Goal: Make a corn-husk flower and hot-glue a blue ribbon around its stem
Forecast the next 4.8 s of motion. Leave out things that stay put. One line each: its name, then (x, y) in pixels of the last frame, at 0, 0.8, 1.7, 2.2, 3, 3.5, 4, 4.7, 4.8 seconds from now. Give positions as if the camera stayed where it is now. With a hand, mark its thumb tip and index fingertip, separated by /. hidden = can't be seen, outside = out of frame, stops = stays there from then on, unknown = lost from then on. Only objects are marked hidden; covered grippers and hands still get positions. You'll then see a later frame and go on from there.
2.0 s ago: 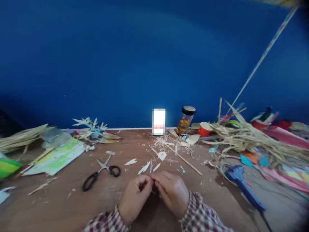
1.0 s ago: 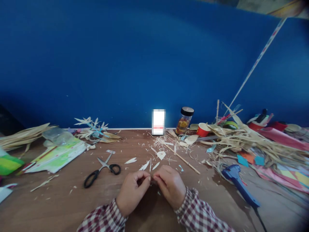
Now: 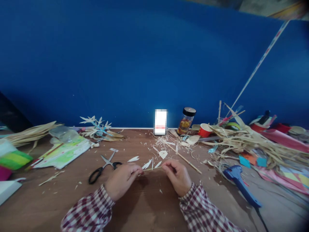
thin corn-husk strip: (152, 169) (153, 168) (155, 179) (155, 176) (156, 177) (156, 174) (152, 179) (155, 178) (155, 178)
left hand: (141, 170)/(145, 176) (144, 174)/(142, 171) (155, 179)/(156, 192) (154, 177)/(155, 179) (151, 179)/(152, 186) (152, 175)/(153, 180) (152, 172)/(150, 180) (155, 174)/(154, 178) (156, 174)/(154, 177)
right hand: (165, 166)/(164, 169) (166, 164)/(166, 169) (159, 177)/(157, 179) (159, 176)/(157, 177) (161, 177)/(159, 176) (163, 171)/(160, 169) (159, 178)/(155, 171) (159, 175)/(157, 176) (159, 176)/(156, 176)

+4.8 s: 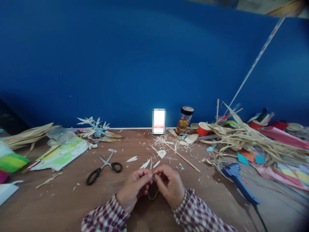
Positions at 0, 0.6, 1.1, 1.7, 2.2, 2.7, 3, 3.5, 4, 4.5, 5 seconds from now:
thin corn-husk strip: (153, 177) (153, 176) (153, 173) (155, 174) (155, 166) (155, 173) (154, 174) (156, 173) (154, 175) stops
left hand: (154, 174)/(152, 177) (153, 174)/(152, 177) (153, 173)/(152, 175) (155, 176)/(153, 179) (148, 168)/(147, 172) (153, 173)/(152, 178) (153, 171)/(151, 178) (155, 174)/(154, 178) (154, 174)/(152, 179) stops
right hand: (157, 176)/(155, 176) (156, 176)/(154, 176) (160, 171)/(156, 170) (161, 169)/(157, 168) (168, 160)/(165, 160) (158, 170)/(156, 172) (159, 168)/(158, 171) (159, 168)/(157, 168) (157, 174)/(156, 175) (159, 173)/(157, 173) (157, 175)/(155, 175)

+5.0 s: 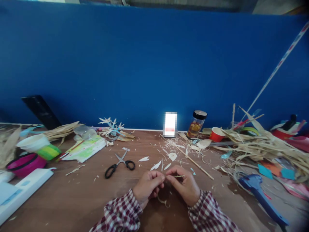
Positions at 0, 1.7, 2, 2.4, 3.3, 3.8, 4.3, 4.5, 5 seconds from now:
left hand: (166, 175)/(164, 181) (164, 174)/(163, 179) (163, 174)/(164, 178) (166, 176)/(166, 178) (163, 171)/(168, 182) (165, 175)/(167, 184) (168, 184)/(163, 185) (169, 186)/(162, 185) (167, 181)/(165, 189)

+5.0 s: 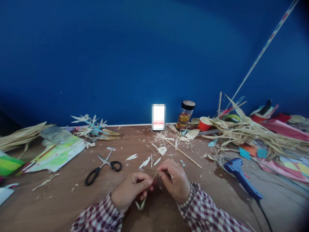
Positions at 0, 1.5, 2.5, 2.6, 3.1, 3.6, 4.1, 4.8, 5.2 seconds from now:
left hand: (155, 180)/(154, 188) (151, 177)/(156, 174) (152, 179)/(156, 176) (153, 180)/(156, 177) (153, 178)/(157, 171) (152, 174)/(155, 171) (151, 174)/(154, 171) (152, 174)/(155, 172) (152, 175)/(154, 175)
right hand: (162, 172)/(159, 172) (156, 171)/(156, 175) (156, 173)/(155, 177) (155, 173)/(154, 177) (156, 171)/(157, 174) (157, 170)/(158, 173) (156, 171)/(158, 174) (159, 172)/(156, 176) (158, 174)/(156, 177)

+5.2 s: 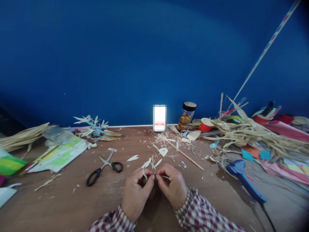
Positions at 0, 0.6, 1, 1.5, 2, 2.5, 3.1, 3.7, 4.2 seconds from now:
left hand: (153, 176)/(155, 177) (155, 175)/(154, 179) (154, 177)/(154, 180) (155, 179)/(153, 184) (154, 176)/(155, 176) (155, 176)/(155, 177) (155, 175)/(155, 178) (155, 179)/(158, 179) (158, 176)/(157, 182)

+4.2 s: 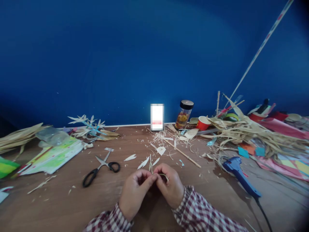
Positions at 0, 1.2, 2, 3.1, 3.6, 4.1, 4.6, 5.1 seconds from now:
left hand: (155, 175)/(154, 180) (152, 175)/(155, 174) (155, 181)/(153, 184) (124, 166)/(121, 153) (154, 175)/(158, 174) (152, 174)/(154, 182) (154, 175)/(158, 183) (153, 176)/(152, 178)
right hand: (157, 175)/(155, 176) (157, 172)/(155, 174) (155, 173)/(155, 177) (160, 168)/(159, 169) (158, 172)/(156, 173) (158, 170)/(155, 172) (158, 170)/(156, 176) (158, 170)/(156, 174)

